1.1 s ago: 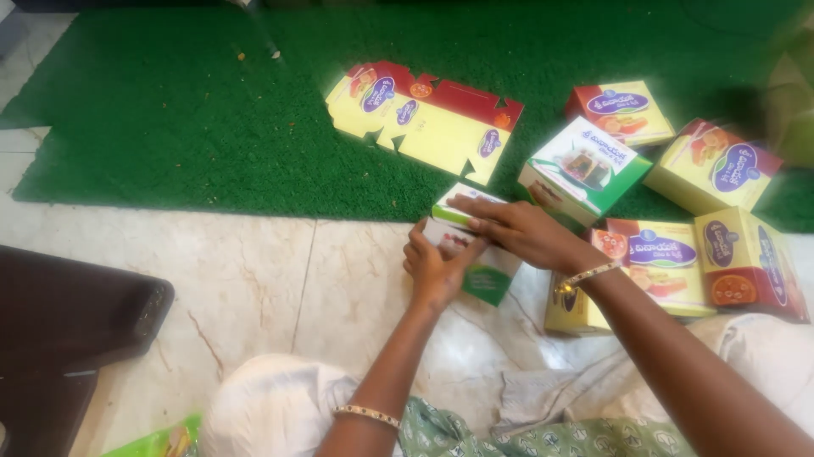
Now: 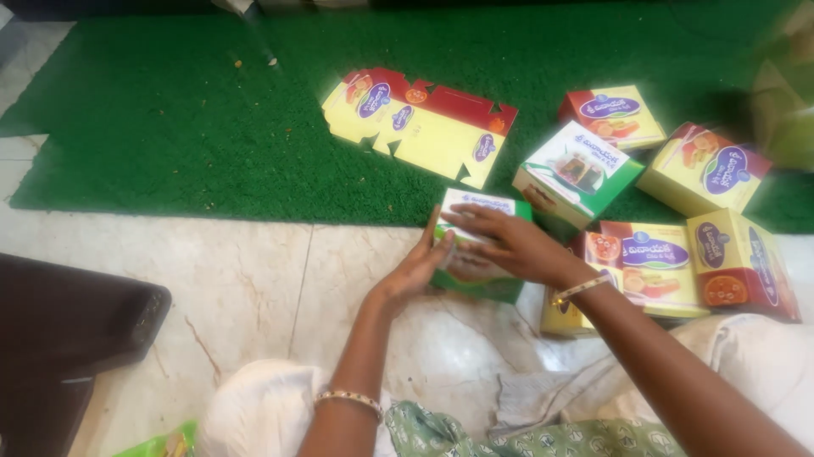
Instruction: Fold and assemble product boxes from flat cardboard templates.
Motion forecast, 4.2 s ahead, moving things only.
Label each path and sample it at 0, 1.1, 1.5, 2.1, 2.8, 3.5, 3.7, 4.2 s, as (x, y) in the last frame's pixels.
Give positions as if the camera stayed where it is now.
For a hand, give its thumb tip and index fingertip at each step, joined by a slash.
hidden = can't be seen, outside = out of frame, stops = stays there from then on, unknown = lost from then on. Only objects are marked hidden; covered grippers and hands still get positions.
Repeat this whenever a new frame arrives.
green and white box: (481, 244) (487, 242) (496, 237) (502, 244) (479, 248) (483, 243) (488, 250) (444, 260)
left hand: (450, 227)/(434, 205) (454, 235)/(447, 215) (464, 276)/(455, 224) (476, 282)/(445, 227) (459, 265)/(447, 234) (466, 259)/(436, 228) (467, 283)/(433, 242) (421, 254)/(408, 246)
right hand: (462, 250)/(444, 217) (461, 245)/(445, 216) (484, 275)/(465, 251) (495, 281)/(466, 257) (483, 267)/(470, 228) (490, 285)/(503, 210) (504, 236)/(525, 218) (478, 248)/(472, 249)

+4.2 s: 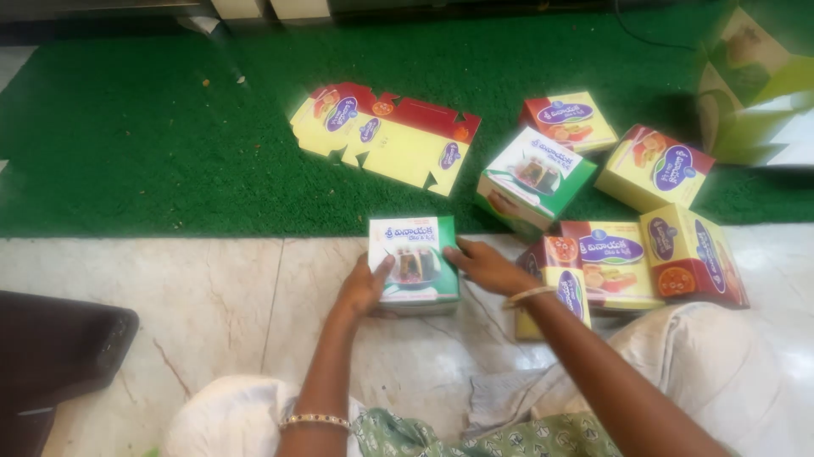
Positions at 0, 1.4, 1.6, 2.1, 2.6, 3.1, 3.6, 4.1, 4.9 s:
green and white box: (413, 263) (256, 276) stops
green and white box: (535, 179) (535, 179) (535, 179) (535, 179) (507, 172) (524, 156) (492, 151) (414, 203) (414, 259)
yellow and red box: (553, 305) (464, 194) (469, 221) (422, 275) (412, 274) stops
left hand: (392, 258)/(381, 252) (433, 193)/(416, 183) (435, 225)/(413, 196) (407, 267)/(377, 245) (497, 204)/(446, 195) (484, 192)/(419, 172) (437, 166)/(428, 194) (356, 206)/(365, 212) (381, 294)/(382, 277)
right hand: (445, 249)/(441, 251) (491, 194)/(499, 162) (473, 219)/(489, 169) (422, 270)/(427, 230) (540, 211)/(585, 168) (534, 188)/(565, 152) (476, 171)/(493, 153) (430, 208)/(426, 171) (417, 292)/(417, 230)

